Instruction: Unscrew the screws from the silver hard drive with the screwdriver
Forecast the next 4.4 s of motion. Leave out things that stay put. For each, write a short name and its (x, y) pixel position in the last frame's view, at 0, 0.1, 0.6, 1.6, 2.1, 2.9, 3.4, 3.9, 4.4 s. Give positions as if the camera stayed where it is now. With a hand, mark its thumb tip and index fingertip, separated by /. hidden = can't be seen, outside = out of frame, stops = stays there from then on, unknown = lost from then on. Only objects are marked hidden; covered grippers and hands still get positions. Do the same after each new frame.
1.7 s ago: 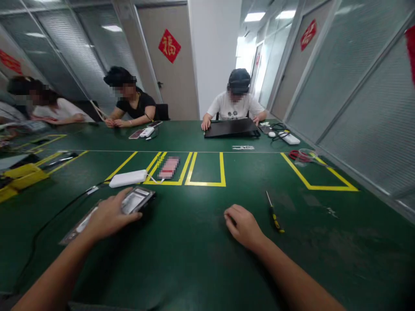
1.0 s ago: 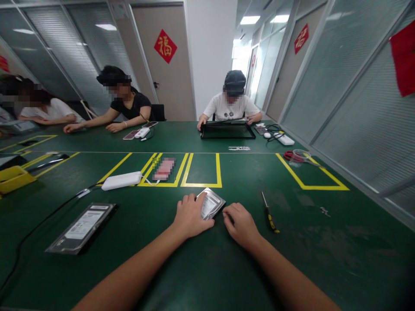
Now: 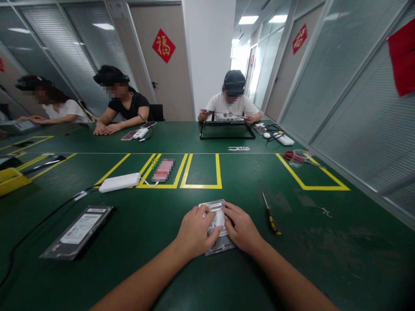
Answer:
small silver screw: hidden hidden hidden hidden (325, 211) (237, 201) (219, 209) (213, 216) (212, 215)
left hand: (220, 227)/(217, 217) (223, 237)/(222, 221) (219, 260)/(229, 221) unknown
right hand: (228, 217)/(219, 209) (228, 218)/(220, 209) (248, 201)/(246, 199) (328, 216)/(326, 218) (332, 218)/(327, 215) (241, 203)/(235, 204) (221, 212)/(219, 211) (214, 216)/(216, 218) (215, 216)/(216, 217)

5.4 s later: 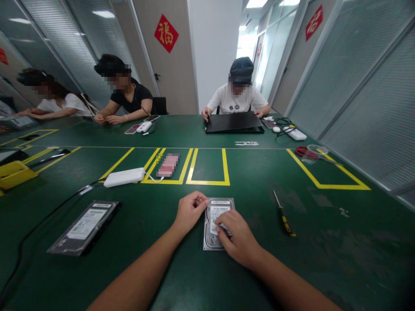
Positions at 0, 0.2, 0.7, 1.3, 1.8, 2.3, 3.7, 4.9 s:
left hand: (208, 201)/(207, 203) (207, 200)/(204, 200) (205, 199)/(205, 198) (206, 197)/(206, 196) (207, 198)/(207, 198) (208, 200)/(208, 198) (207, 202)/(208, 198) (222, 263)/(238, 229)
right hand: (221, 228)/(216, 228) (221, 229)/(216, 228) (221, 228)/(217, 228) (221, 229)/(216, 228) (221, 229)/(216, 228) (220, 229)/(216, 228) (221, 228)/(216, 228) (249, 201)/(248, 204)

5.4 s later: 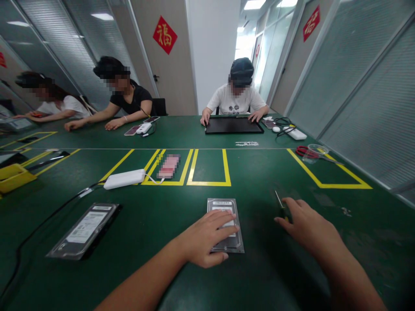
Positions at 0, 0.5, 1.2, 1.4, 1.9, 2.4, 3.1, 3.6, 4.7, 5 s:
black and yellow screwdriver: (283, 210) (284, 215) (284, 208) (281, 200) (274, 189) (247, 174) (230, 171) (228, 173) (225, 180) (223, 180)
left hand: (224, 260)/(240, 230) (224, 261)/(240, 231) (223, 260)/(236, 231) (224, 261)/(236, 232) (225, 265)/(236, 235) (227, 264)/(237, 234) (226, 264)/(237, 234) (228, 264)/(237, 235) (253, 262)/(244, 233) (258, 251)/(244, 235)
right hand: (279, 216)/(283, 206) (285, 223)/(294, 233) (288, 215)/(291, 221) (288, 209)/(290, 214) (285, 192)/(283, 190) (257, 166)/(253, 159) (235, 160)/(233, 157) (234, 161)/(231, 159) (227, 166)/(225, 164) (225, 167)/(223, 166)

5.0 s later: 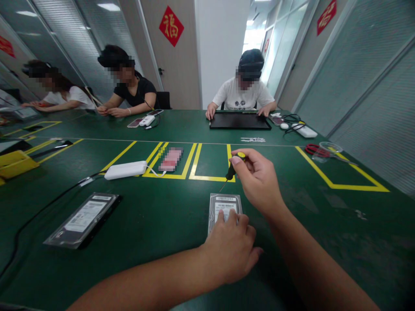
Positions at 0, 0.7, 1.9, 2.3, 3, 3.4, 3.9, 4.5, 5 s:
black and yellow screwdriver: (231, 171) (224, 175) (222, 174) (220, 174) (220, 175) (221, 174) (220, 174) (218, 175) (216, 177)
left hand: (265, 251)/(248, 233) (259, 247)/(251, 220) (257, 246)/(251, 223) (258, 251)/(243, 214) stops
right hand: (233, 158)/(231, 158) (225, 163)/(223, 161) (223, 165)/(221, 163) (221, 165)/(220, 163) (221, 166)/(220, 164) (222, 165)/(222, 165) (222, 166)/(221, 161) (218, 171)/(220, 163) (218, 170)/(217, 168)

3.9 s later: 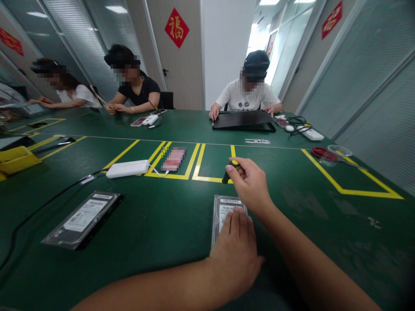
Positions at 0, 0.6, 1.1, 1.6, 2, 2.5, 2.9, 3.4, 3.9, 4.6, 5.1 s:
black and yellow screwdriver: (227, 175) (225, 176) (224, 179) (221, 178) (217, 176) (219, 177) (217, 177) (219, 178) stops
right hand: (229, 166)/(228, 161) (225, 172)/(227, 164) (225, 171)/(225, 168) (223, 169)/(223, 168) (219, 165)/(216, 164) (219, 165)/(221, 163) (217, 165)/(216, 166) (218, 165)/(219, 165) (218, 165)/(220, 164) (225, 165)/(219, 162) (224, 165)/(219, 160)

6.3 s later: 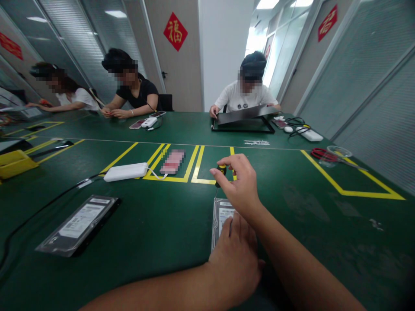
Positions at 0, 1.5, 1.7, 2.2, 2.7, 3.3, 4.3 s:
left hand: (266, 259)/(257, 226) (266, 258)/(259, 226) (266, 258)/(259, 226) (267, 258)/(257, 226) (270, 266)/(255, 229) (267, 270)/(255, 228) (267, 270)/(254, 227)

